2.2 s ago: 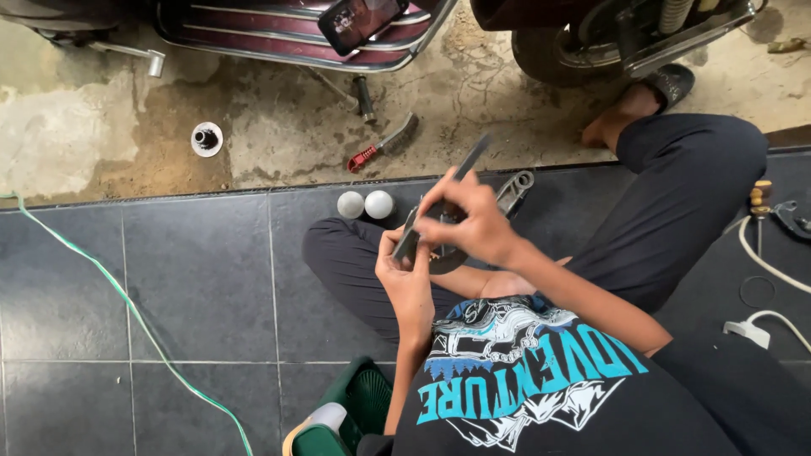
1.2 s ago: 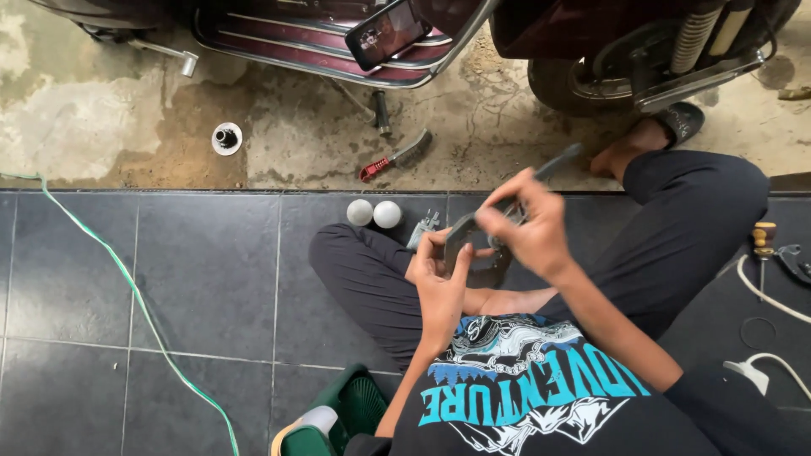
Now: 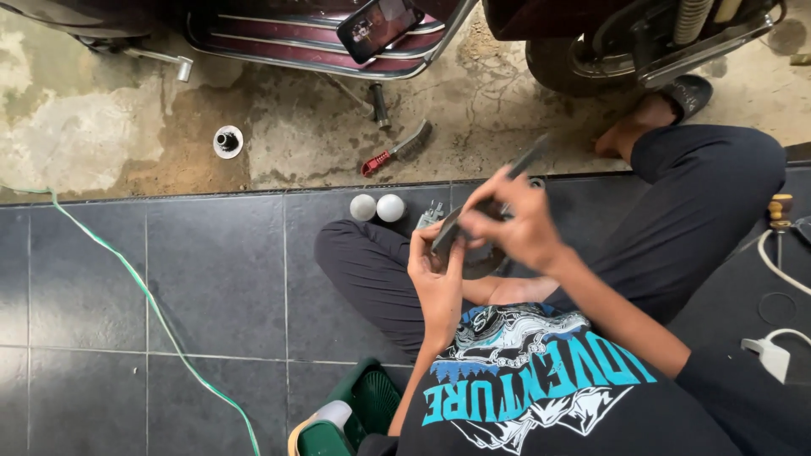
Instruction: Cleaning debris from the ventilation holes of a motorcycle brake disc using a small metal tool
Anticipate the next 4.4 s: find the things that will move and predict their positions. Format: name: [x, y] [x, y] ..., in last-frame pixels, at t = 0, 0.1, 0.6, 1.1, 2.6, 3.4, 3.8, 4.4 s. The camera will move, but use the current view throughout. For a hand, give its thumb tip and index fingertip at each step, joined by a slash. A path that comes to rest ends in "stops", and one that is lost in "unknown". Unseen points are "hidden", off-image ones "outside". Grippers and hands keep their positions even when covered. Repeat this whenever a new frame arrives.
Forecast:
long flat metal tool: [489, 193] [531, 160] [487, 204] [494, 203] [512, 189] [495, 199] [512, 183] [497, 204]
left hand: [455, 237]/[447, 242] [454, 239]/[448, 243] [455, 237]/[448, 239] [459, 243]/[454, 246] [463, 243]/[459, 219] [465, 246]/[461, 223] [473, 248]/[467, 222] [472, 246]/[466, 222]
right hand: [463, 220]/[469, 209] [484, 186]/[491, 184] [459, 224]/[468, 216] [466, 230]/[474, 222] [484, 209]/[499, 158] [470, 224]/[471, 209] [481, 211]/[485, 201] [474, 228]/[477, 215]

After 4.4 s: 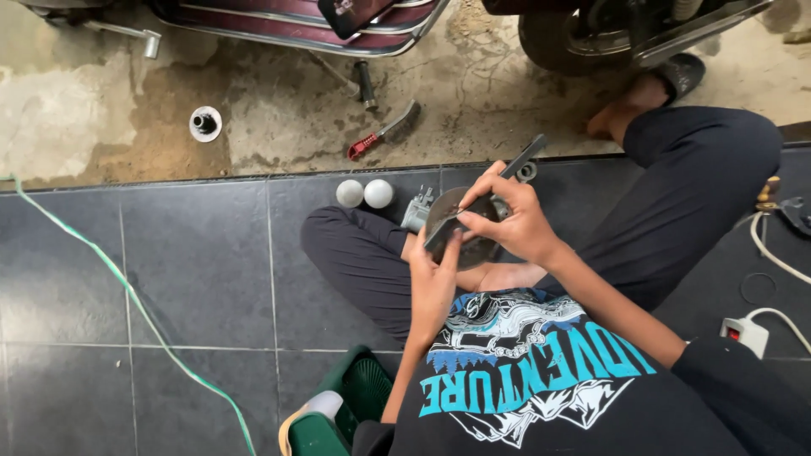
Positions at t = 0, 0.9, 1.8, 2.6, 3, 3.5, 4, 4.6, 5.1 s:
long flat metal tool: [485, 191] [489, 196] [518, 169] [494, 194] [498, 186] [489, 195] [508, 179] [510, 188] [517, 189]
left hand: [458, 234]/[452, 209] [453, 231]/[450, 200] [457, 232]/[460, 205] [453, 232]/[453, 206] [454, 232]/[457, 206] [456, 234]/[459, 208] [457, 231]/[456, 205] [460, 235]/[451, 207] [469, 231]/[466, 225]
right hand: [460, 216]/[464, 202] [464, 216]/[470, 206] [482, 186]/[491, 182] [464, 212]/[471, 205] [466, 204]/[474, 198] [462, 216]/[469, 209] [476, 197]/[484, 193] [478, 199]/[484, 197] [488, 196]/[497, 195]

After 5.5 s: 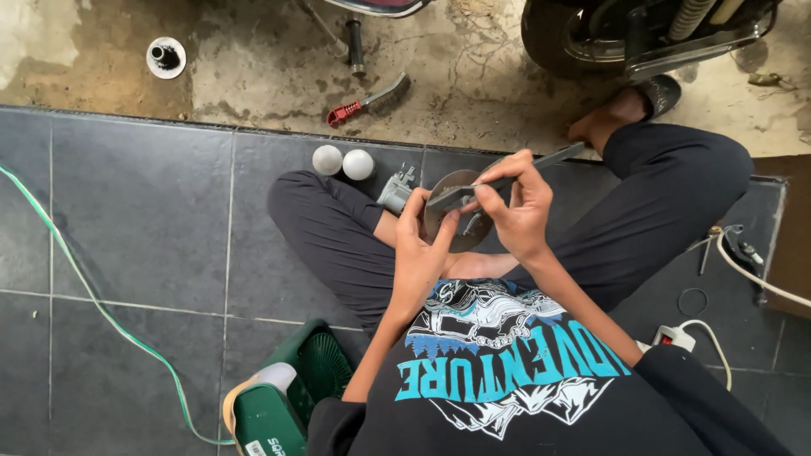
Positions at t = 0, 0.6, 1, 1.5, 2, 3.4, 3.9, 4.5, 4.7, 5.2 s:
long flat metal tool: [506, 175] [501, 177] [515, 169] [521, 167] [520, 166] [522, 168] [521, 167] [510, 166] [503, 171] [524, 164]
left hand: [457, 207]/[456, 211] [464, 211]/[462, 209] [462, 213]/[459, 210] [458, 211]/[461, 207] [458, 211]/[459, 203] [449, 205]/[457, 187] [442, 201]/[444, 179] [448, 203]/[444, 177] [451, 202]/[449, 176] [457, 204]/[455, 180]
right hand: [476, 184]/[484, 182] [470, 185]/[479, 182] [480, 180]/[491, 177] [489, 171]/[500, 171] [488, 172]/[496, 170] [488, 174]/[493, 173] [485, 171]/[490, 171] [470, 177]/[478, 173] [468, 180]/[475, 176] [481, 171]/[489, 168]

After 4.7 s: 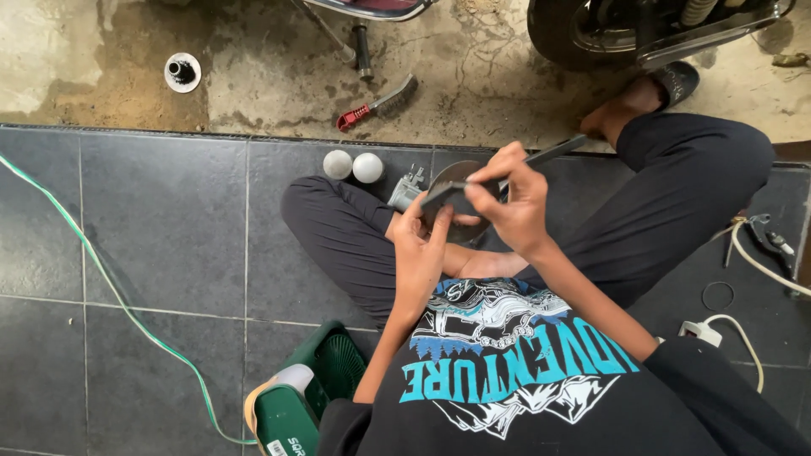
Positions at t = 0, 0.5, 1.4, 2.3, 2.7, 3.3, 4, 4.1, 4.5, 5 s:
long flat metal tool: [503, 171] [523, 163] [506, 175] [497, 166] [484, 155] [498, 173] [505, 175] [509, 164] [499, 179] [508, 168]
left hand: [452, 204]/[449, 178] [457, 206]/[455, 182] [449, 208]/[452, 187] [457, 211]/[457, 190] [476, 213]/[473, 183] [470, 221]/[469, 194] [470, 222]/[473, 200] [473, 221]/[478, 199] [470, 225]/[472, 205] [462, 223]/[472, 208]
right hand: [468, 181]/[475, 177] [481, 172]/[488, 169] [472, 184]/[479, 181] [481, 166]/[483, 164] [506, 154]/[504, 156] [472, 184]/[478, 180] [475, 181]/[481, 180] [485, 169]/[490, 168] [476, 182]/[482, 179] [473, 179]/[477, 179]

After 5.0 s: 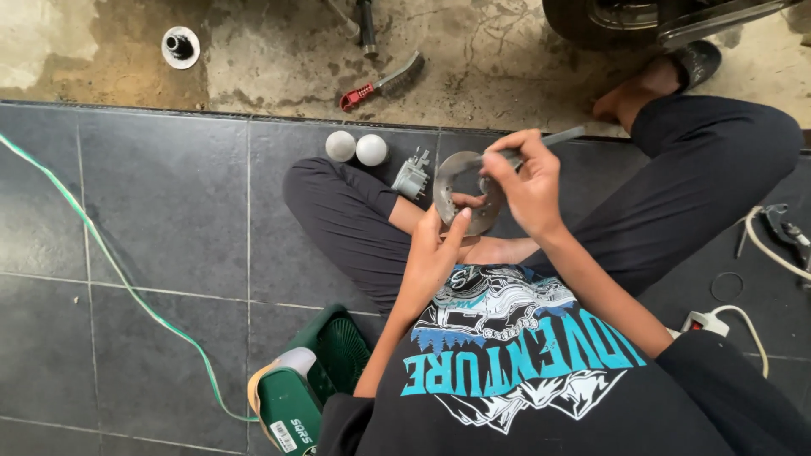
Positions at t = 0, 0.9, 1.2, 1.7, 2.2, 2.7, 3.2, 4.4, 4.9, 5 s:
round metal ring disc: [468, 195] [477, 202] [479, 202] [482, 205] [479, 203] [477, 185] [475, 192] [481, 204] [480, 210] [477, 210]
long flat metal tool: [514, 153] [512, 171] [514, 166] [514, 155] [533, 133] [489, 150] [513, 144] [529, 137] [505, 166] [521, 147]
left hand: [465, 210]/[476, 194] [470, 219]/[481, 208] [473, 219]/[482, 207] [476, 219]/[490, 206] [475, 217]/[488, 205] [487, 211]/[478, 180] [471, 217]/[472, 183] [475, 231]/[470, 186] [471, 230]/[471, 188] [467, 229]/[466, 185]
right hand: [477, 165]/[482, 164] [481, 187]/[485, 181] [485, 180]/[490, 178] [489, 169]/[494, 166] [502, 151]/[508, 148] [501, 141]/[500, 154] [492, 146]/[497, 145] [490, 167]/[500, 161] [480, 186]/[488, 179] [487, 175]/[495, 169]

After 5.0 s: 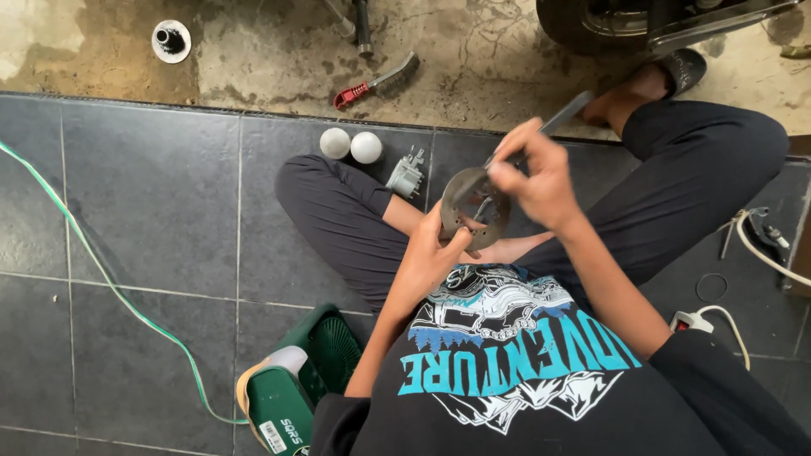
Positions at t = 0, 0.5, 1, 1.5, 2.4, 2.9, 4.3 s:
round metal ring disc: [475, 210] [474, 211] [472, 210] [469, 213] [469, 211] [464, 217] [480, 235]
long flat metal tool: [521, 148] [507, 162] [522, 124] [487, 162] [487, 161] [493, 140] [487, 168]
left hand: [465, 229]/[465, 185] [462, 228]/[469, 187] [459, 229]/[467, 190] [460, 230]/[465, 194] [460, 230]/[469, 197] [455, 233]/[464, 205] [462, 237]/[473, 219]
right hand: [487, 175]/[494, 169] [479, 178]/[487, 173] [483, 162]/[489, 153] [464, 189]/[469, 179] [464, 189]/[468, 176] [462, 178]/[467, 166] [466, 199]/[470, 188]

